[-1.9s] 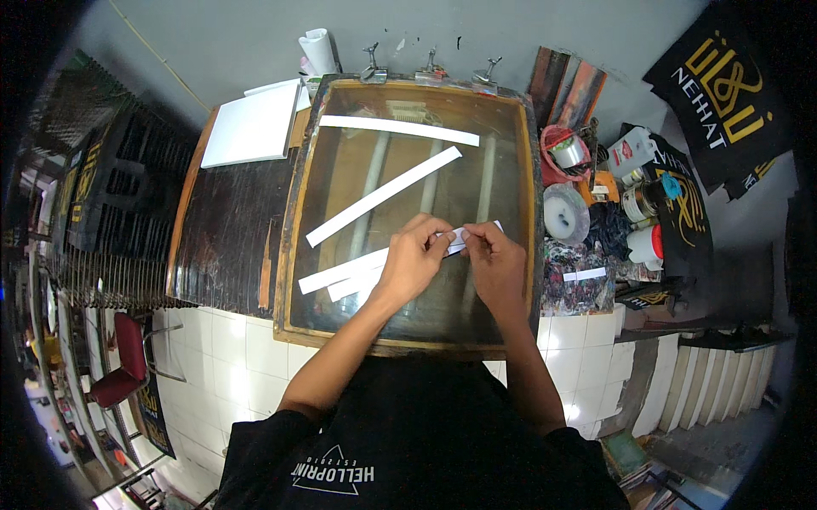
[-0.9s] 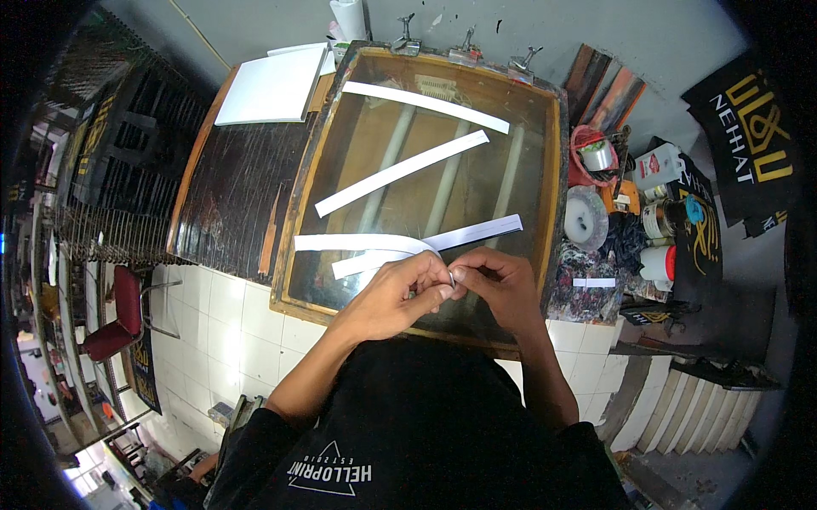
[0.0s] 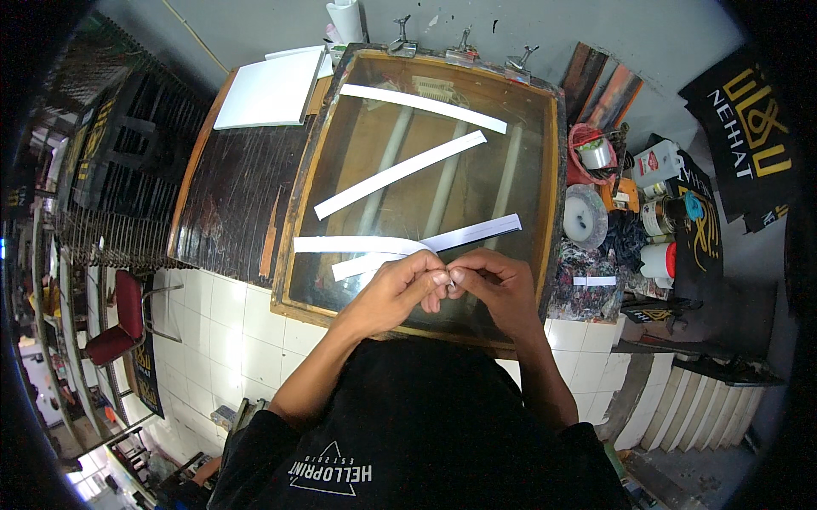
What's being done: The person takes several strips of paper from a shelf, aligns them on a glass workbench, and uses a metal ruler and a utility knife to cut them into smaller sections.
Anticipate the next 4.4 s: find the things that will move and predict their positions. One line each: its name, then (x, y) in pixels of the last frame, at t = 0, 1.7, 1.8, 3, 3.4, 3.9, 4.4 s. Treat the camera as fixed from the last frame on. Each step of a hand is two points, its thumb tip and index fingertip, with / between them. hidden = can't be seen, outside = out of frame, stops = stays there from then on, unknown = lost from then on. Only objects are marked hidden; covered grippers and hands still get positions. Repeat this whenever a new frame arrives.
white paper strip with printed line: (379, 244) (683, 274) (690, 272) (619, 176) (534, 185) (428, 259) (433, 259)
left hand: (441, 274)/(442, 284) (302, 117)/(305, 120) (303, 117)/(306, 120) (494, 226)/(507, 223) (396, 230)/(395, 218) (322, 294)/(315, 282) (335, 284)/(335, 289)
right hand: (458, 273)/(450, 269) (768, 306)/(774, 286) (771, 302)/(776, 281) (753, 129)/(744, 119) (708, 170)/(702, 155) (541, 236)/(541, 221) (539, 224)/(536, 225)

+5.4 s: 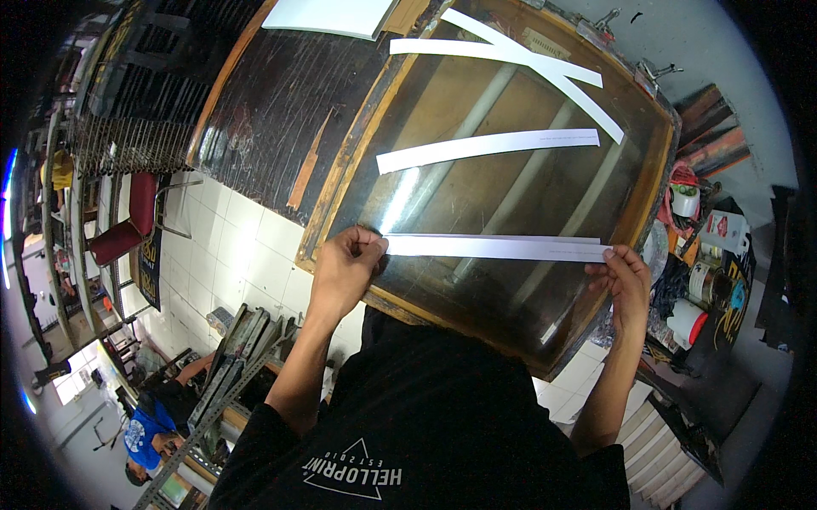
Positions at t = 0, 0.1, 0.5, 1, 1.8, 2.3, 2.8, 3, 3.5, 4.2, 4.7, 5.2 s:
left hand: (383, 243)/(380, 249) (383, 242)/(379, 249) (385, 240)/(377, 249) (386, 239)/(378, 249) (386, 240)/(377, 247) (382, 240)/(373, 240) (405, 271)/(402, 235) (433, 284)/(407, 235) (448, 290)/(431, 239) (463, 290)/(460, 241) (466, 294)/(468, 243) (470, 291)/(475, 241)

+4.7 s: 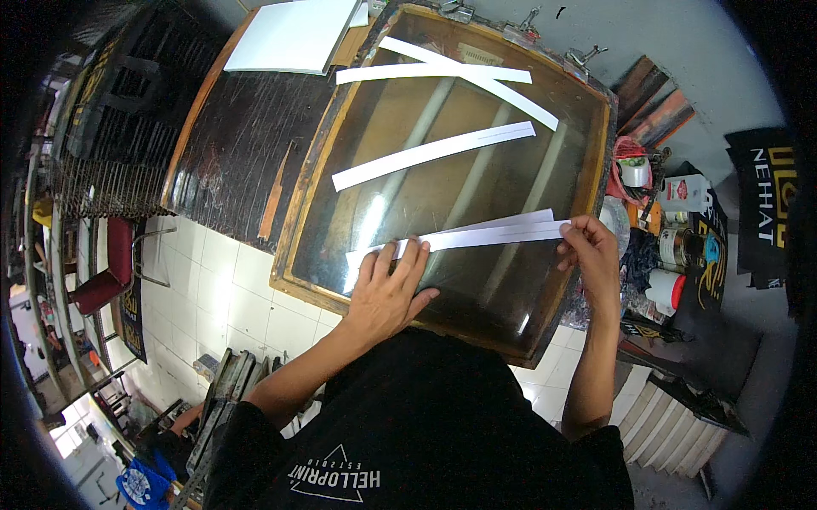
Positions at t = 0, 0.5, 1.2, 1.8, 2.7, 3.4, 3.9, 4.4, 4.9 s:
white paper strip with printed line: (458, 238) (457, 237) (459, 235) (473, 234) (450, 242) (460, 239) (461, 239) (461, 239) (444, 247)
white paper strip: (453, 233) (454, 232) (455, 231) (452, 236) (448, 242) (459, 240) (460, 239) (459, 239) (443, 247)
left hand: (433, 294)/(426, 246) (436, 291)/(432, 242) (445, 292)/(449, 238) unknown
right hand: (565, 226)/(563, 228) (564, 215)/(561, 221) (559, 211)/(557, 214) (559, 214)/(557, 220) (552, 219)/(552, 222) (549, 219)/(551, 220) (550, 218)/(552, 217) (562, 218)/(571, 193) (487, 269)/(502, 222)

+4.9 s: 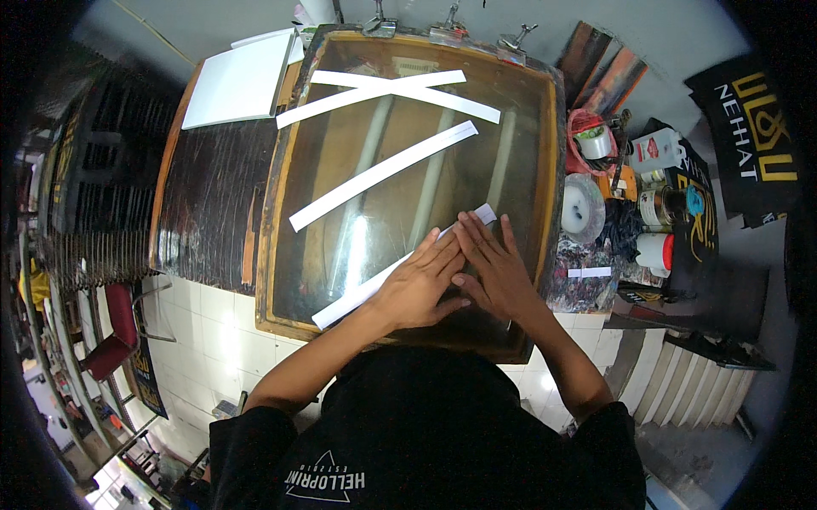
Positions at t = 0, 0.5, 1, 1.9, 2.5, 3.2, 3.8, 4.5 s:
white paper strip with printed line: (402, 265) (405, 261) (405, 264) (383, 268) stops
white paper strip with printed line: (382, 170) (382, 170) (382, 170) (321, 212) (327, 213) (320, 215) (319, 214) (321, 342)
left hand: (468, 302)/(469, 245) (437, 309)/(444, 259) (358, 332)/(364, 279) (404, 227)/(410, 228) (391, 280)/(387, 272) (380, 281)/(386, 282) (376, 279)/(382, 281) (361, 302)/(364, 307)
right hand: (455, 275)/(462, 227) (443, 284)/(455, 234) (495, 214)/(516, 184) (417, 219)/(419, 207) (404, 269)/(398, 263) (396, 280)/(389, 270) (393, 284)/(388, 270) (384, 329)/(373, 322)

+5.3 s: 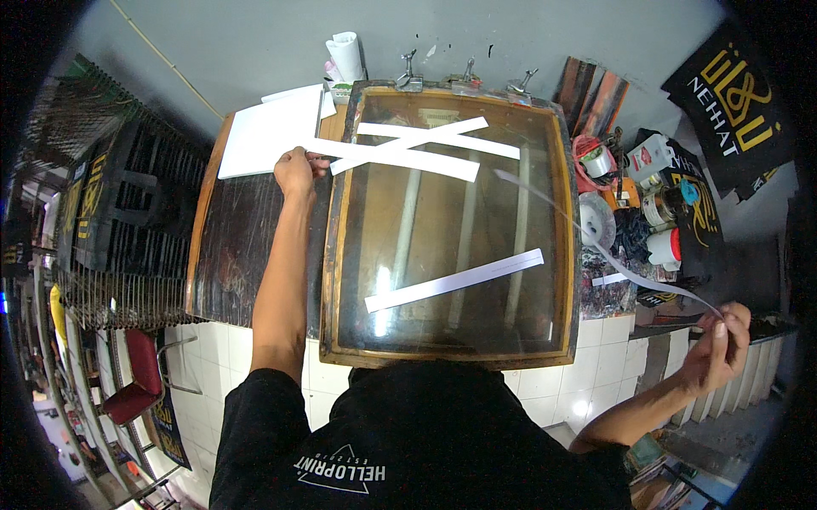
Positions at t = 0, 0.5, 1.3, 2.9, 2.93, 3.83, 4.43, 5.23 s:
white paper strip with printed line: (610, 259) (598, 241) (568, 199) (458, 287) stops
left hand: (303, 146)/(310, 148) (439, 164)/(452, 146) (439, 264)/(443, 246) (370, 309)/(371, 315) (370, 309)/(371, 315) (373, 307)/(369, 318) (374, 306)/(367, 317) (367, 307)/(361, 309)
right hand: (716, 331)/(723, 316) (713, 287)/(719, 265) (702, 155)/(700, 139) (555, 255)/(556, 255) stops

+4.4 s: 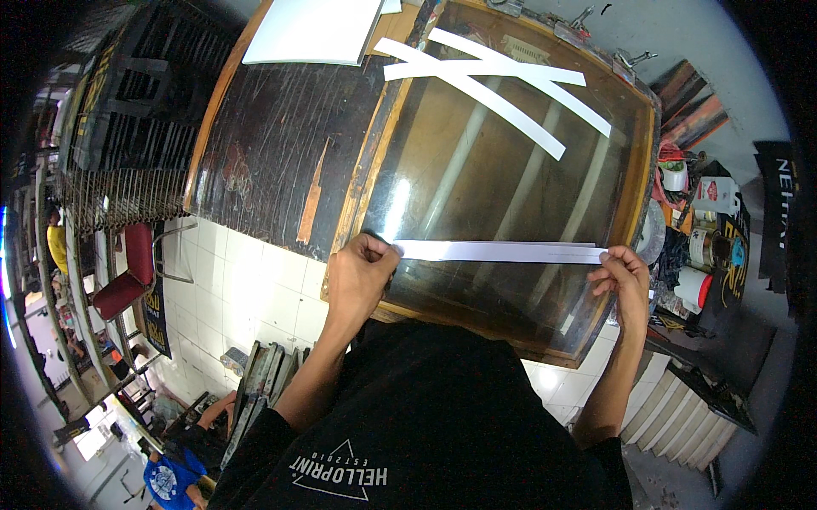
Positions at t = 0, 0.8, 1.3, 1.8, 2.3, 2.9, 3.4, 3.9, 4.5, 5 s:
left hand: (397, 248)/(386, 258) (388, 247)/(380, 248) (399, 264)/(399, 239) (439, 299)/(417, 237) (455, 311)/(450, 243) (474, 310)/(475, 245) (498, 310)/(500, 240) (509, 312)/(518, 247) (528, 316)/(541, 251) (542, 319)/(559, 256)

